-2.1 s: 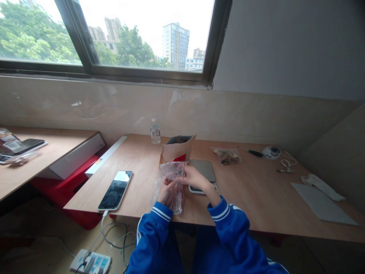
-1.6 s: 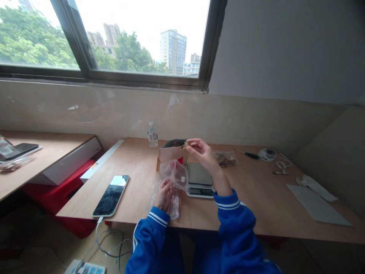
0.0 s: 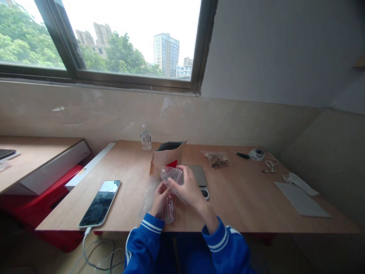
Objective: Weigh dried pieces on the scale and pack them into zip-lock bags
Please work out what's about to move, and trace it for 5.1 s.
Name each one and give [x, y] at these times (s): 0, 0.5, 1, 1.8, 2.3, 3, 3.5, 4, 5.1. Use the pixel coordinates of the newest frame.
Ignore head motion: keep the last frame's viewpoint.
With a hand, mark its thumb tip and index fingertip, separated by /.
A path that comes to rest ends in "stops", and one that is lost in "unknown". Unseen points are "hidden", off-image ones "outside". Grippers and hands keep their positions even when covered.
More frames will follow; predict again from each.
clear zip-lock bag: [172, 179] [178, 179] [166, 191] [164, 195] [164, 195] hidden hidden hidden hidden
clear zip-lock bag: [219, 161] [219, 161] [219, 161] [221, 159] [214, 202] [185, 202] [178, 196] [183, 193] [204, 191]
left hand: [172, 187]/[171, 184] [173, 183]/[173, 180] [158, 182]/[158, 185] [154, 193]/[159, 182] [188, 197]/[193, 190] [184, 193]/[183, 198] [182, 191]/[181, 203] [182, 194]/[182, 199] [188, 196]/[195, 202]
right hand: [173, 175]/[176, 168] [187, 165]/[182, 167] [176, 174]/[173, 179] [221, 163]/[221, 164] [221, 183]/[220, 185] [188, 196]/[185, 193] [183, 197]/[178, 198] [184, 200]/[180, 189] [218, 184]/[215, 185]

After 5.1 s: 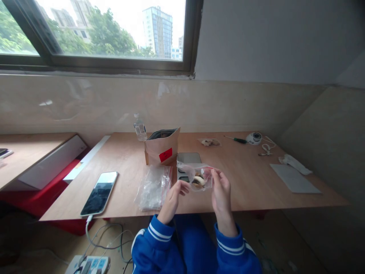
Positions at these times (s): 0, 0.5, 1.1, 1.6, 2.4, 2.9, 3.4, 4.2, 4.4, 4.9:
clear zip-lock bag: [195, 177] [173, 170] [167, 172] [166, 173] [169, 172] [168, 172] [170, 173] [164, 172] [165, 173] [168, 175]
dried brown piece: hidden hidden hidden hidden hidden hidden hidden [172, 162] [170, 158] [169, 128]
left hand: [182, 182]/[190, 187] [175, 180]/[171, 169] [165, 174]/[167, 173] [156, 172]/[168, 167] [166, 176]/[169, 170] [164, 174]/[169, 172] [164, 173]/[167, 168] [159, 173]/[162, 169] [167, 177]/[168, 169] [167, 177]/[168, 171]
right hand: [212, 169]/[209, 170] [183, 164]/[186, 158] [176, 170]/[169, 170] [162, 175]/[161, 161] [166, 173]/[162, 169] [164, 175]/[157, 165] [168, 173]/[165, 169] [173, 165]/[168, 160] [168, 162]/[166, 157] [172, 127]/[171, 119]

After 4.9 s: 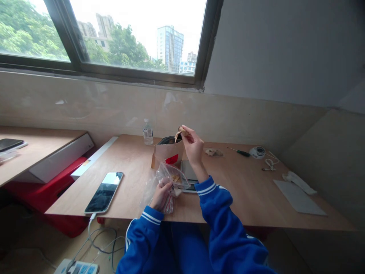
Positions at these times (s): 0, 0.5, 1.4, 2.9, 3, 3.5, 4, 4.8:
clear zip-lock bag: [172, 180] [172, 178] [166, 175] [169, 170] stops
dried brown piece: [180, 135] [173, 141] hidden hidden hidden hidden hidden hidden
dried brown piece: [177, 192] [177, 190] [176, 186] hidden hidden hidden hidden [180, 137]
left hand: [172, 182]/[173, 176] [172, 181]/[172, 176] [166, 176]/[169, 169] [168, 180]/[167, 177] [169, 180]/[168, 176] [167, 179]/[166, 177] stops
right hand: [183, 134]/[182, 127] [177, 144]/[169, 138] [174, 177]/[169, 170] [172, 180]/[174, 177] [171, 181]/[172, 176] [173, 178]/[166, 173] [175, 176]/[170, 175] [178, 132]/[178, 127]

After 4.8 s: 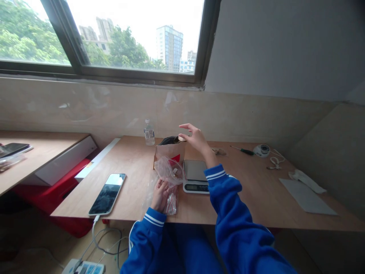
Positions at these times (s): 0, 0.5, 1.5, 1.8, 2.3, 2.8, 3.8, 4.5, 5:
clear zip-lock bag: [169, 172] [170, 172] [172, 174] [175, 176] [173, 177] [191, 173] [162, 190] [166, 187] [166, 187]
dried brown piece: [175, 172] [175, 172] [167, 135] [143, 166] [143, 166] [143, 166] [140, 167] [168, 137] hidden
left hand: [168, 180]/[166, 178] [168, 180]/[166, 179] [169, 181]/[168, 179] [171, 182]/[169, 179] [171, 181]/[171, 178] [182, 186]/[182, 181] [143, 169]/[138, 164] [167, 140]/[164, 137] [160, 175]/[163, 167]
right hand: [179, 133]/[179, 128] [184, 152]/[181, 151] [177, 141]/[179, 130] [190, 161]/[189, 156] [175, 184]/[177, 166] [197, 161]/[193, 163] [163, 196]/[169, 189] [204, 178]/[201, 177] [211, 157]/[211, 151]

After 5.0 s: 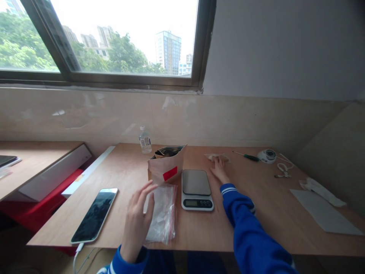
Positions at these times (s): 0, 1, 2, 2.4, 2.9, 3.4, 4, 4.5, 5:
clear zip-lock bag: [217, 158] [201, 234] [173, 228] [206, 225] [177, 200] [167, 197] [167, 197] [165, 195] [165, 195]
dried brown piece: hidden hidden hidden [202, 206] [174, 191] [172, 191] [172, 188] [180, 175] [168, 157]
left hand: [154, 195]/[157, 184] [193, 222]/[189, 230] [181, 216]/[175, 224] [182, 224]/[185, 232] [168, 206]/[168, 191] [166, 199]/[165, 189] [164, 198]/[165, 191] [160, 196]/[163, 190] [160, 196]/[161, 190]
right hand: [213, 165]/[212, 158] [208, 198]/[212, 190] [179, 226]/[177, 229] [226, 206]/[224, 208] [193, 200]/[194, 194] [166, 200]/[166, 182] [166, 193]/[165, 181] [185, 166]/[177, 167] [167, 155]/[161, 156]

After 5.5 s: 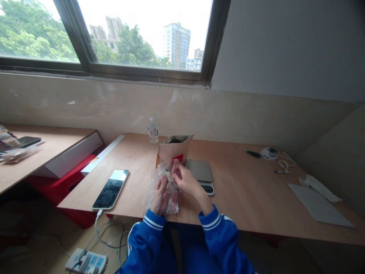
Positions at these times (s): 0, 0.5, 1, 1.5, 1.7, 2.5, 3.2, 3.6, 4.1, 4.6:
clear zip-lock bag: [169, 174] [170, 176] [168, 175] [168, 176] [168, 175] [168, 175] [168, 175] [169, 175] [168, 177] [177, 173]
dried brown piece: hidden [176, 171] [179, 167] [182, 142] [182, 140] [182, 141] hidden hidden hidden hidden
dried brown piece: hidden hidden [172, 179] [171, 181] [171, 180] [177, 179] [180, 141] hidden hidden hidden
left hand: [167, 179]/[167, 174] [169, 182]/[167, 172] [167, 182]/[164, 175] [167, 182]/[164, 175] [167, 182]/[164, 175] [170, 183]/[166, 175] [168, 183]/[166, 175] [168, 183]/[166, 175] [168, 183]/[165, 175] [177, 184]/[176, 177]
right hand: [175, 174]/[171, 171] [169, 172]/[167, 168] [178, 169]/[177, 165] [182, 140]/[180, 135] [186, 147]/[184, 135] [174, 182]/[170, 176] [183, 138]/[178, 134] [178, 142]/[173, 139] [177, 143]/[174, 142] [186, 164]/[184, 167]

